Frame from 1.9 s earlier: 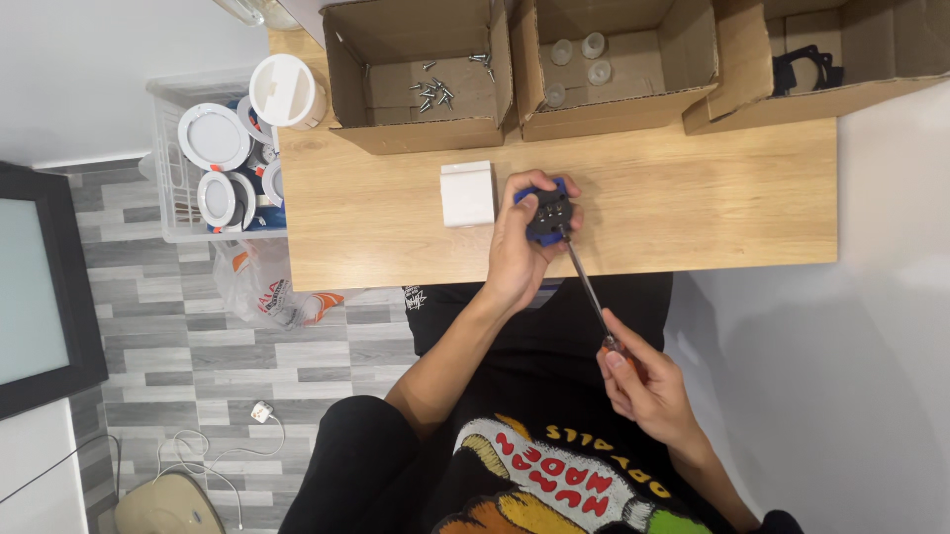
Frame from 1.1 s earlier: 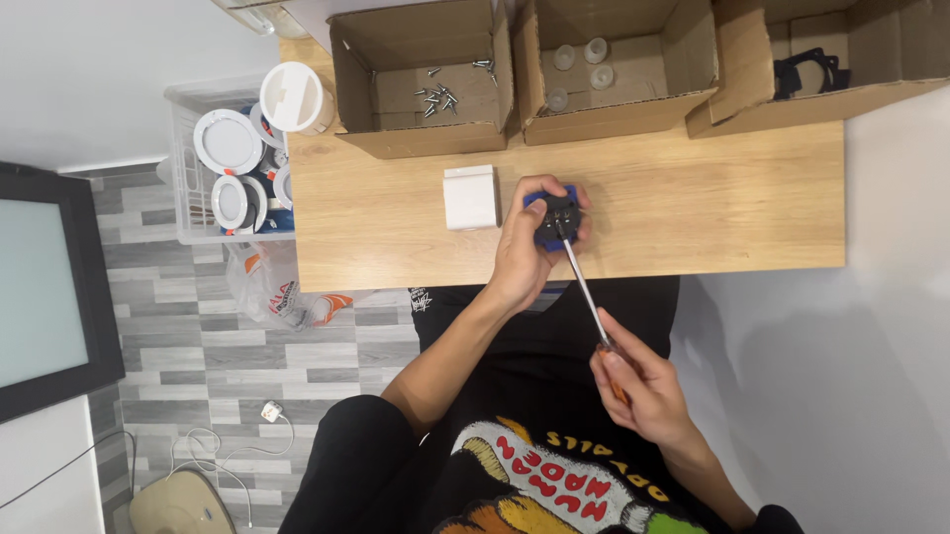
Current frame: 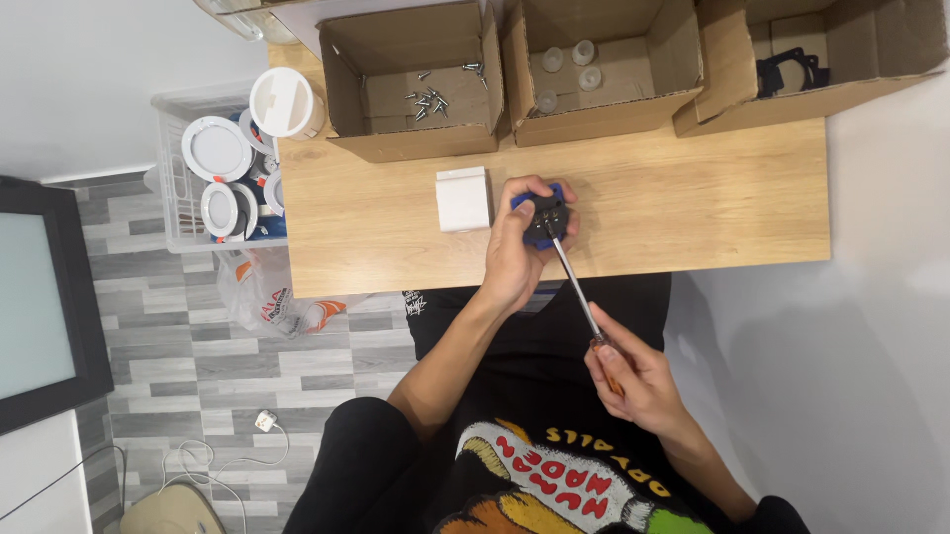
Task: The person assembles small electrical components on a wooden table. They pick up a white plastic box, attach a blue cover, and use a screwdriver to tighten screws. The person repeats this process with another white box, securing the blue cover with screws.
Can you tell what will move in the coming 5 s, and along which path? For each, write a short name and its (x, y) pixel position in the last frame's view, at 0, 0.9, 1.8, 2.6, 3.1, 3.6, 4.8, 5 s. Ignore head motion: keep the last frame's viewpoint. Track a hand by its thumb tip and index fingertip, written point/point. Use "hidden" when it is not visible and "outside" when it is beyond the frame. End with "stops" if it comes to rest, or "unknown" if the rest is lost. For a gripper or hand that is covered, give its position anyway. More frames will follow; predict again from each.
blue socket with flip lid and black back: (542, 217) (542, 213) (532, 197) (558, 200) (560, 195) (557, 207) (564, 223) (565, 218)
orange-handled screwdriver: (586, 311) (583, 319) (602, 303) (603, 210) (595, 211) (593, 216) stops
left hand: (529, 204)/(542, 193) (536, 199)/(546, 195) (504, 205)/(538, 170) (581, 236)/(560, 149) (550, 212)/(553, 156) (524, 190)/(561, 144) (536, 191)/(583, 167) (540, 193)/(587, 173)
right hand: (609, 352)/(592, 309) (602, 354)/(583, 309) (633, 341)/(618, 300) (622, 231)/(622, 219) (612, 231)/(613, 216) (609, 229)/(611, 195) (570, 220)/(568, 195) (579, 186)/(572, 195)

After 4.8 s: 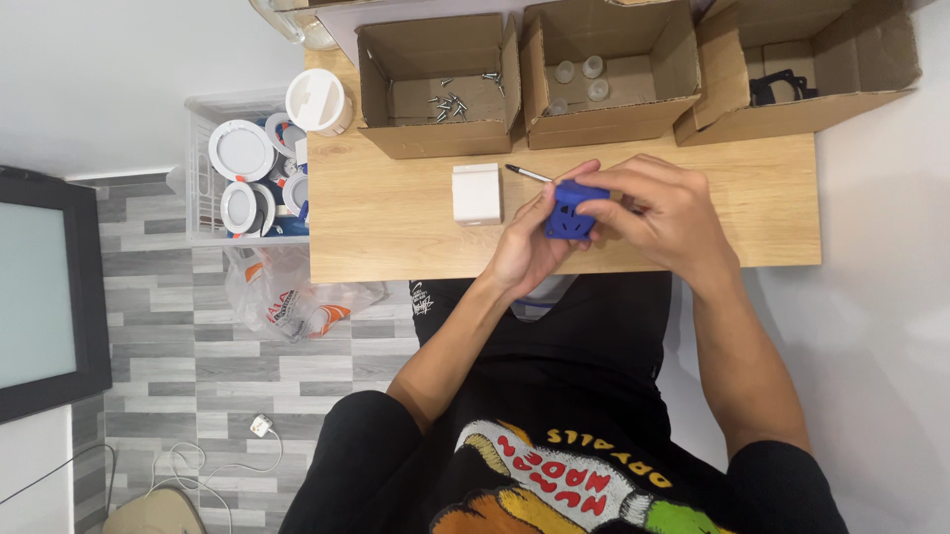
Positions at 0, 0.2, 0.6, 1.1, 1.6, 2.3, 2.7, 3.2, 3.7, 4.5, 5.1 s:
blue socket with flip lid and black back: (573, 212) (574, 207) (574, 204) (569, 205) (568, 207) (565, 209) (563, 217) (564, 221) (578, 216) (596, 198) (598, 180)
left hand: (547, 184)/(592, 165) (551, 186)/(595, 170) (551, 188)/(599, 187) (529, 178)/(597, 186) (532, 178)/(593, 190) (535, 174)/(597, 182) (529, 174)/(588, 168) (538, 193)/(579, 160) (604, 255)/(586, 178) (592, 218)/(601, 161) (592, 226)/(585, 134)
right hand: (579, 205)/(578, 183) (589, 173)/(582, 183) (595, 143)/(602, 188) (591, 140)/(588, 175) (595, 141)/(590, 176) (585, 155)/(575, 178) (563, 225)/(572, 193) (561, 245)/(568, 213) (622, 231)/(620, 194) (620, 218)/(632, 188) (619, 204)/(631, 156)

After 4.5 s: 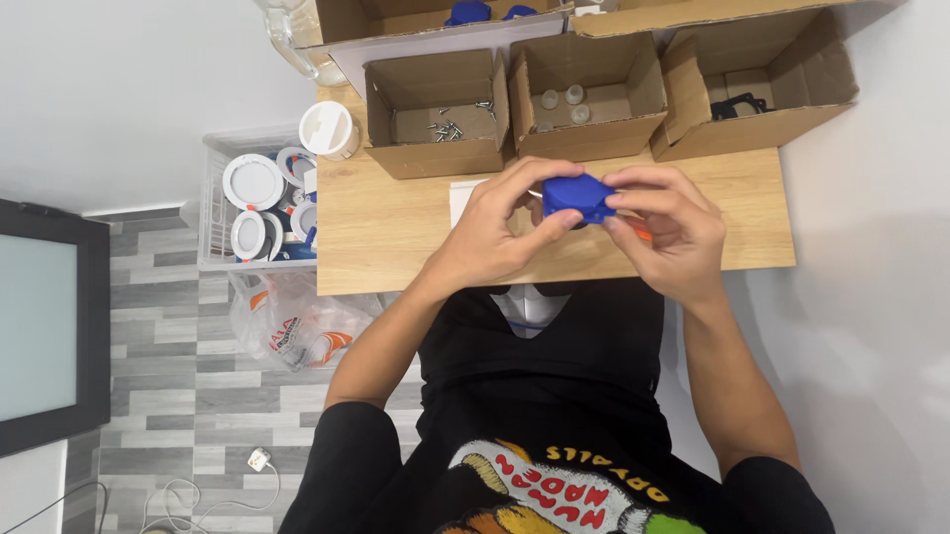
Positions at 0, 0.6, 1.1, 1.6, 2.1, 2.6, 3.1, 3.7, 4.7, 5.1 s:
blue socket with flip lid and black back: (577, 200) (579, 184) (567, 177) outside outside outside outside hidden hidden hidden
white plastic box: (469, 205) (469, 205) (469, 205) (469, 205) (469, 205) (505, 196) (530, 191) (546, 199) (555, 211) (553, 212)
left hand: (575, 217)/(580, 167) (574, 223)/(565, 142) (574, 211)/(563, 149) outside outside (490, 143)/(477, 103) (546, 237)/(514, 155) (536, 238)/(537, 172) (542, 244)/(536, 180) (543, 241)/(545, 209)
right hand: (601, 219)/(610, 190) (600, 207)/(608, 163) (580, 207)/(587, 185) (493, 256)/(495, 209) (467, 239)/(474, 175) (502, 229)/(520, 170) (524, 228)/(559, 174) (569, 221)/(572, 160) (575, 226)/(580, 177) (582, 220)/(581, 198)

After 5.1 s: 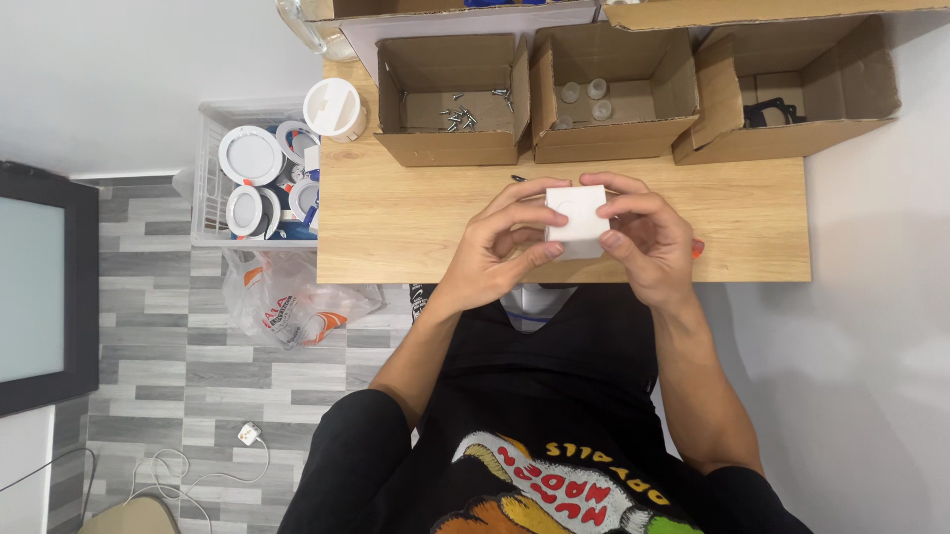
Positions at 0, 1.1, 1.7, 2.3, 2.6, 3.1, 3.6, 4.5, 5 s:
white plastic box: (576, 221) (577, 230) (577, 226) (578, 218) (587, 213) (587, 216) (584, 213) (584, 211) (610, 165)
left hand: (562, 251)/(568, 218) (554, 236)/(562, 181) (568, 275)/(565, 205) (570, 256)/(569, 204) (574, 252)/(565, 173) (569, 249)/(565, 174) (568, 245)/(563, 167) (575, 258)/(564, 175) (566, 229)/(556, 177)
right hand: (605, 230)/(605, 207) (598, 240)/(601, 212) (594, 248)/(606, 174) (592, 230)/(592, 171) (593, 235)/(601, 174) (570, 259)/(621, 172) (569, 260)/(618, 172) (584, 255)/(611, 169) (607, 209)/(644, 116)

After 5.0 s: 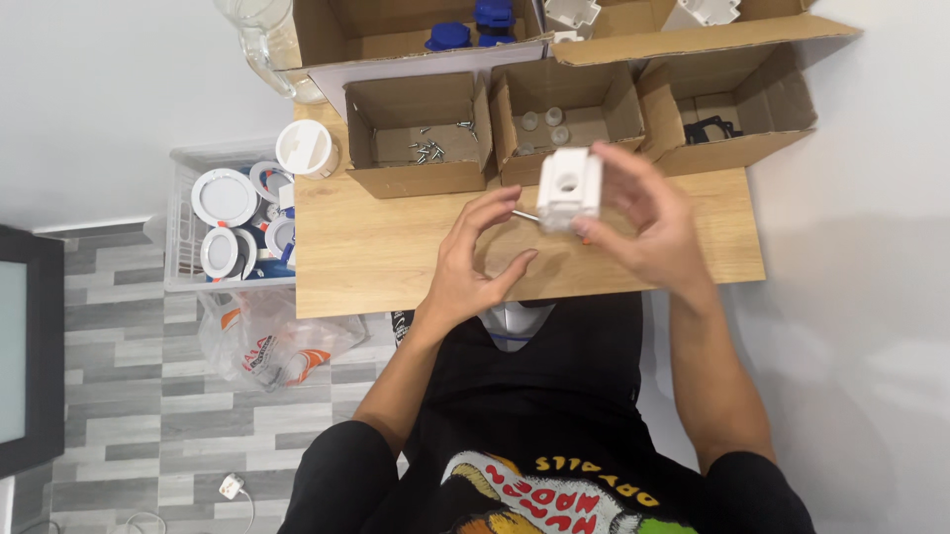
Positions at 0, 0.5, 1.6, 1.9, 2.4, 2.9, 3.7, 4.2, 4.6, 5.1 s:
white plastic box: (568, 188) outside hidden hidden (638, 29) (638, 29) (638, 29) (638, 29) hidden hidden
white box with blue socket cover: hidden hidden (254, 265) (254, 265) (268, 256) (275, 251) (323, 258) (487, 258) (505, 259) (511, 256)
translucent white rubber grommet: hidden hidden hidden hidden hidden hidden hidden (476, 268) (494, 260) (496, 254)
left hand: (534, 251)/(520, 203) (531, 251)/(527, 232) (359, 259)/(347, 242) (190, 177)/(177, 169) (311, 249)/(291, 235) (302, 252)/(273, 242) (358, 297)/(308, 217) (478, 293)/(508, 226) (483, 286)/(517, 227) (482, 266)/(511, 238)
right hand: (570, 229)/(593, 143) outside (477, 282)/(479, 258) (474, 286)/(474, 266) (477, 283)/(476, 268) (481, 280)/(478, 265) (486, 278)/(481, 259) (489, 295)/(500, 218) (491, 293)/(503, 214) (496, 284)/(509, 221)

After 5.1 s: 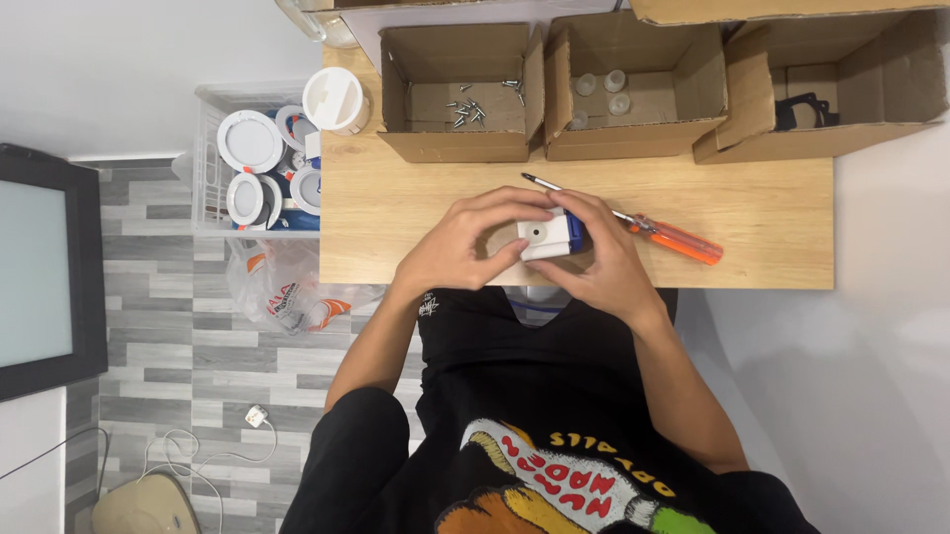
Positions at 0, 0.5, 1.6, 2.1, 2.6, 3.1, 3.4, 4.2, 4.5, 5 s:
translucent white rubber grommet: (536, 233) (538, 232) (537, 229) (535, 229) (528, 222) (551, 206) (559, 201) (597, 124) (619, 93) (643, 84)
left hand: (520, 246)/(555, 218) (537, 243)/(546, 225) (550, 248)/(546, 208) (551, 245)/(525, 220) (542, 232)/(533, 200) (558, 228)/(545, 199) (583, 218)/(561, 175) (622, 143)/(591, 136) (610, 103)/(622, 72) (572, 251)/(572, 204)
right hand: (532, 263)/(553, 197) (532, 262)/(551, 200) (531, 255)/(548, 196) (531, 255)/(547, 198) (531, 257)/(547, 200) (528, 260)/(549, 208) (530, 260)/(552, 214) (530, 261)/(542, 203) (530, 263)/(546, 206) (619, 252)/(651, 196)

